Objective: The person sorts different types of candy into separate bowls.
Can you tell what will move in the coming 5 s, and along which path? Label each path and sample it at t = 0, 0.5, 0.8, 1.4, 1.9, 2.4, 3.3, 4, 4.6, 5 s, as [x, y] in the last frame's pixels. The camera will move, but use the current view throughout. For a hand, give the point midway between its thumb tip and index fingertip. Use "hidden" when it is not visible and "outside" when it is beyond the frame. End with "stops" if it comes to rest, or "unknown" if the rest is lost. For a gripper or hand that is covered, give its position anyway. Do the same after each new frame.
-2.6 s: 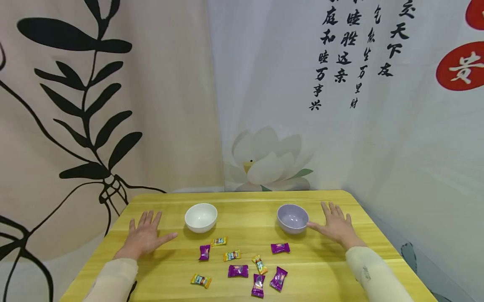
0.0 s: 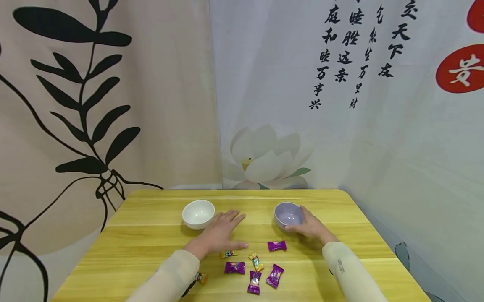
purple wrapped candy: [277, 246] [277, 246] [277, 246] [277, 246] [277, 246] [270, 243] [272, 212] [291, 221] stops
left hand: [242, 229] [255, 234] [262, 236] [270, 241] [272, 247] [263, 244] [265, 215] [276, 211] [266, 210] [258, 216]

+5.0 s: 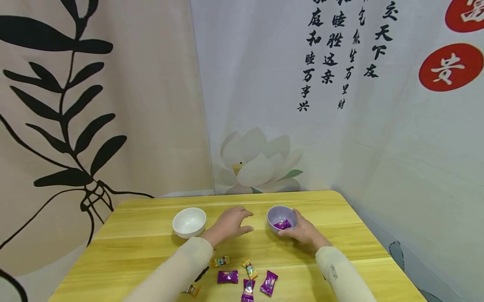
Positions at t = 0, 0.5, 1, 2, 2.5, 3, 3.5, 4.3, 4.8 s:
purple wrapped candy: [228, 277] [228, 277] [228, 277] [228, 277] [228, 277] [226, 272] [231, 259] [249, 229] [263, 216]
left hand: [249, 221] [229, 241] [219, 265] [221, 277] [221, 278] [220, 272] [225, 259] [243, 231] [258, 219]

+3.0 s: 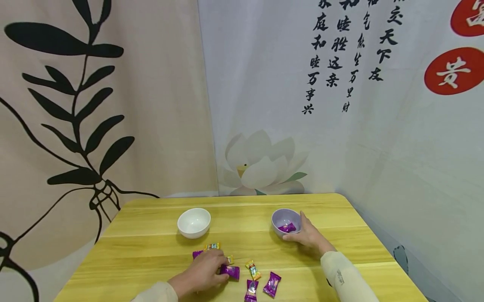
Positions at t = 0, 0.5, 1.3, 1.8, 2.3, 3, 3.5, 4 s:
purple wrapped candy: [231, 271] [235, 259] [253, 230] [268, 217] [279, 218] [285, 226] stops
left hand: [224, 272] [229, 259] [247, 231] [262, 220] [272, 221] [271, 216] [264, 220] [254, 245]

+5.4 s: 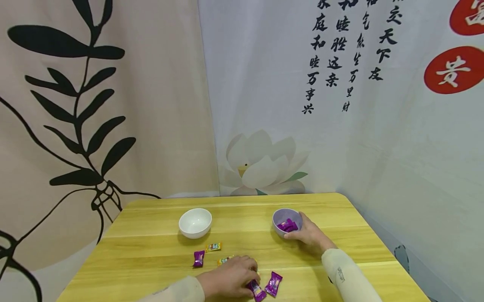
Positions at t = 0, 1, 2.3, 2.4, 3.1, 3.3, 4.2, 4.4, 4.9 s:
purple wrapped candy: [257, 290] [254, 276] [258, 235] [260, 231] [275, 216] [278, 218] [285, 225] stops
left hand: [252, 289] [248, 277] [253, 236] [254, 233] [270, 218] [272, 219] [272, 220] [270, 223] [266, 235]

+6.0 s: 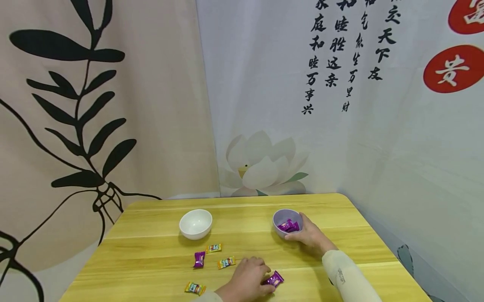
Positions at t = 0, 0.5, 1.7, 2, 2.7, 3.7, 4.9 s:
purple wrapped candy: [275, 280] [274, 281] [266, 261] [261, 250] [266, 224] [285, 218] [287, 225]
left hand: [268, 282] [269, 287] [261, 261] [255, 250] [261, 226] [279, 220] [261, 218]

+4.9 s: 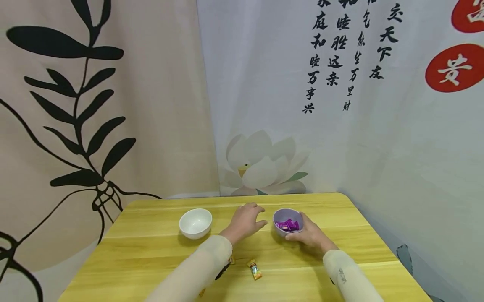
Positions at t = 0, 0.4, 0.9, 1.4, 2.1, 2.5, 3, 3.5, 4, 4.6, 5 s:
purple wrapped candy: [199, 259] [199, 259] [199, 259] [199, 259] [199, 257] [198, 257] [196, 257] [200, 250] [216, 243] [237, 230] [252, 221]
left hand: [261, 218] [244, 225] [215, 244] [195, 253] [195, 259] [193, 260] [191, 261] [197, 254] [212, 246] [232, 233] [247, 224]

